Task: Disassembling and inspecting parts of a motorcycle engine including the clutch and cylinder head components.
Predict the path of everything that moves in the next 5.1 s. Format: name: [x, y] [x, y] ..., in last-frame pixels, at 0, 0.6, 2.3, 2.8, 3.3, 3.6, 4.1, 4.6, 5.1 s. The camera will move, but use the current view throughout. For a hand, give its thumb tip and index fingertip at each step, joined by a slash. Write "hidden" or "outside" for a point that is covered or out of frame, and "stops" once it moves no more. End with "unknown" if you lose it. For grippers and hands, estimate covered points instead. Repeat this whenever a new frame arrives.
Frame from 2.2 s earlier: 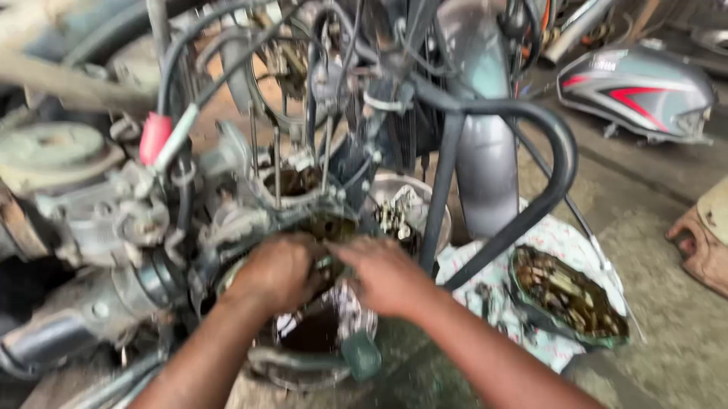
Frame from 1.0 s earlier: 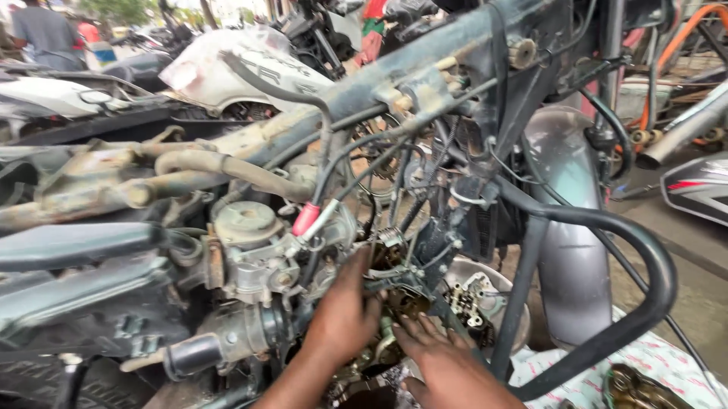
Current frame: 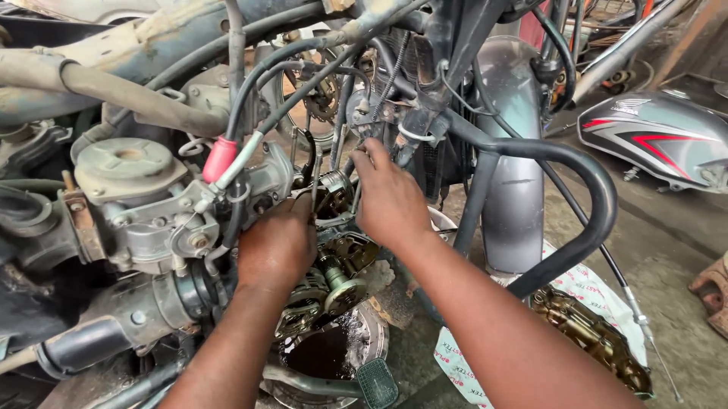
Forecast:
small screwdriver with grey and yellow handle: hidden hidden hidden [411, 304] [382, 232] [381, 232] [375, 242] [384, 240] [387, 231]
engine piston with dark crown: [333, 184] [333, 184] [333, 184] [333, 184] [333, 184] [328, 190] [335, 193] stops
left hand: [305, 225]/[305, 212] [308, 255]/[306, 194] [303, 252]/[309, 197] [328, 232]/[312, 211] [324, 223]/[312, 200] [318, 219]/[308, 194] [317, 223]/[305, 203] [327, 223]/[307, 213] [315, 226]/[307, 211]

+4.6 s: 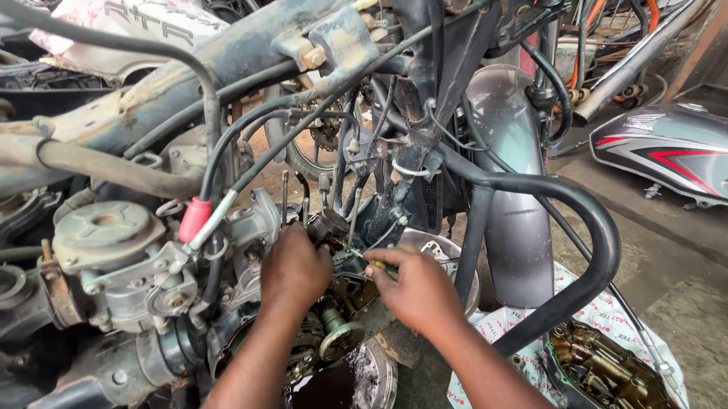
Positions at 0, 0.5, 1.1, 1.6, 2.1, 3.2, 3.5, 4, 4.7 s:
small screwdriver with grey and yellow handle: [379, 266] [381, 257] [387, 252] [384, 250] [381, 247] [384, 252] [383, 251] [375, 252] [365, 253]
engine piston with dark crown: [329, 229] [327, 228] [326, 227] [326, 225] [328, 226] [329, 226] [331, 225] [331, 225] [313, 226]
left hand: [325, 251]/[307, 241] [315, 254]/[307, 240] [316, 250]/[308, 236] [312, 251]/[306, 237] [317, 255]/[306, 241] [321, 247]/[307, 212] [323, 249]/[320, 222] [322, 248]/[315, 224] [316, 252]/[311, 212]

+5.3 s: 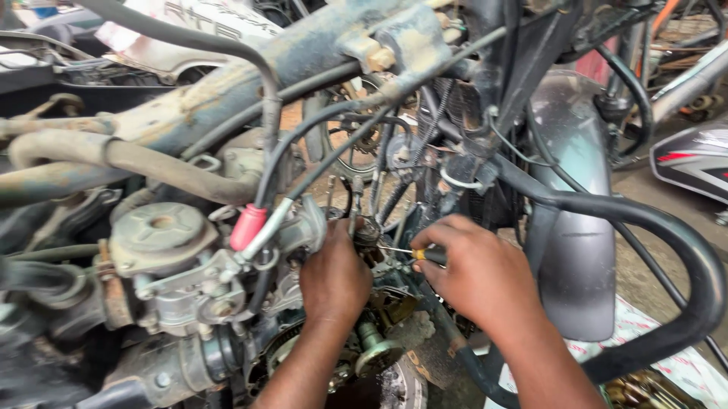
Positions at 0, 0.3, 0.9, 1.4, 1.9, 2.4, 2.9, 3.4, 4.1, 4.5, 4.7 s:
small screwdriver with grey and yellow handle: [420, 254] [418, 234] [417, 231] [409, 240] [405, 233] [416, 227] [421, 227] [420, 232] [416, 237] [413, 236] [423, 233]
left hand: [350, 259]/[353, 224] [355, 260]/[351, 227] [362, 262]/[344, 228] [371, 261]/[344, 231] [373, 259]/[347, 231] [379, 265]/[352, 231] [377, 266]/[349, 234] [360, 262]/[347, 234] [359, 262]/[346, 240] stops
right hand: [416, 269]/[417, 245] [422, 241]/[434, 215] [426, 234]/[432, 209] [415, 241]/[421, 221] [402, 234]/[418, 204] [402, 226]/[429, 208] [410, 229]/[434, 207] [407, 233]/[430, 212] [401, 239]/[425, 219] [398, 238]/[422, 217] [408, 231]/[441, 212]

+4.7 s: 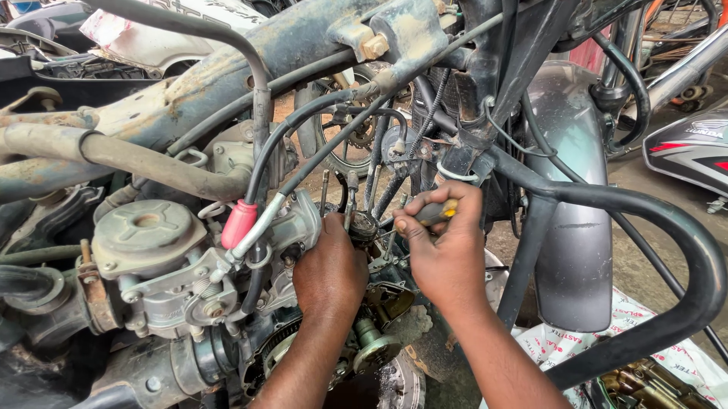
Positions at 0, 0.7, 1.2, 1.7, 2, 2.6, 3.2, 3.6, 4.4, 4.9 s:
small screwdriver with grey and yellow handle: [416, 219] [423, 222] [405, 224] [409, 222] [409, 218] [417, 218] [407, 218] [410, 221] [401, 223] [403, 221]
right hand: [401, 217]/[434, 198] [421, 215]/[456, 195] [393, 224]/[417, 204] [400, 224]/[425, 205] [400, 221]/[426, 201] [406, 214]/[438, 192] [395, 217]/[420, 198] [399, 220]/[430, 199] [391, 221]/[417, 202] [388, 217]/[418, 199]

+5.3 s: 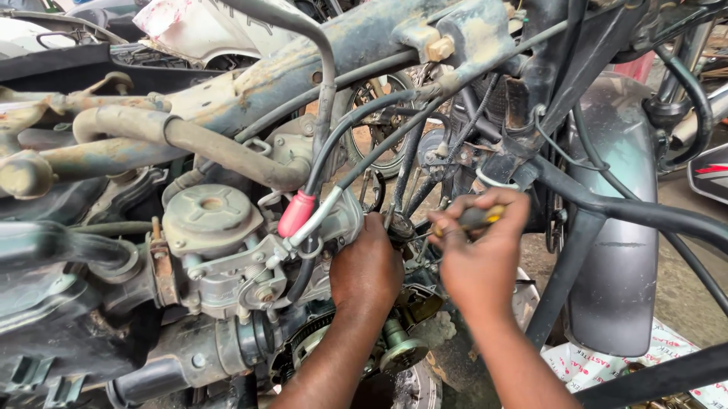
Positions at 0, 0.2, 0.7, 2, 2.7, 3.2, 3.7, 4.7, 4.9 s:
small screwdriver with grey and yellow handle: [450, 226] [456, 226] [478, 220] [461, 236] [455, 237] [451, 239] [457, 236] [462, 232] [463, 232]
left hand: [390, 252]/[376, 233] [389, 251]/[376, 231] [386, 251]/[375, 230] [397, 255]/[376, 212] [396, 259]/[375, 206] [390, 260]/[380, 211] [391, 256]/[374, 209] stops
right hand: [438, 220]/[478, 204] [450, 218]/[491, 200] [473, 216]/[515, 196] [451, 237]/[484, 221] [444, 236]/[478, 222] [439, 239]/[473, 227] [446, 236]/[481, 219] [460, 229]/[497, 210] [462, 227]/[499, 210]

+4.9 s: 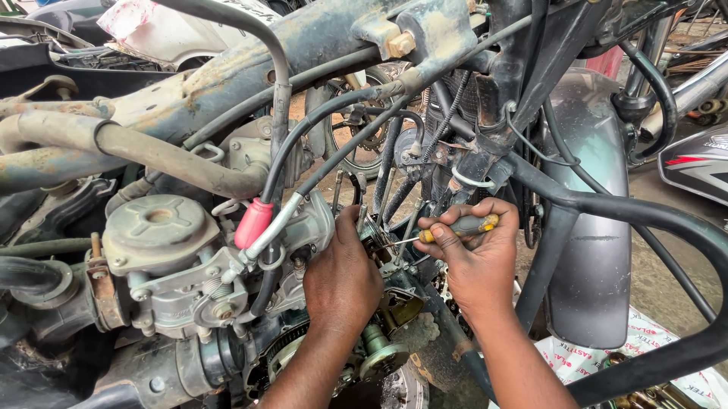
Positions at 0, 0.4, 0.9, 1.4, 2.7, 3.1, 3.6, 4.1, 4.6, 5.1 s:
small screwdriver with grey and yellow handle: [437, 233] [434, 234] [431, 235] [439, 238] [435, 237] [433, 235] [433, 234] [438, 241] [436, 246] [431, 253]
left hand: [363, 262]/[347, 209] [363, 262]/[347, 211] [363, 263]/[348, 211] [364, 261]/[347, 212] [372, 262]/[346, 211] [371, 260]/[347, 212] [362, 265]/[348, 213] [363, 261]/[351, 219] [360, 259]/[354, 222] [359, 258]/[357, 226]
right hand: [437, 228]/[472, 209] [428, 231]/[463, 212] [424, 233]/[460, 214] [438, 231]/[475, 214] [430, 231]/[467, 215] [428, 231]/[466, 215] [426, 229]/[467, 212] [437, 232]/[477, 218] [442, 238]/[477, 229] [440, 243]/[468, 240]

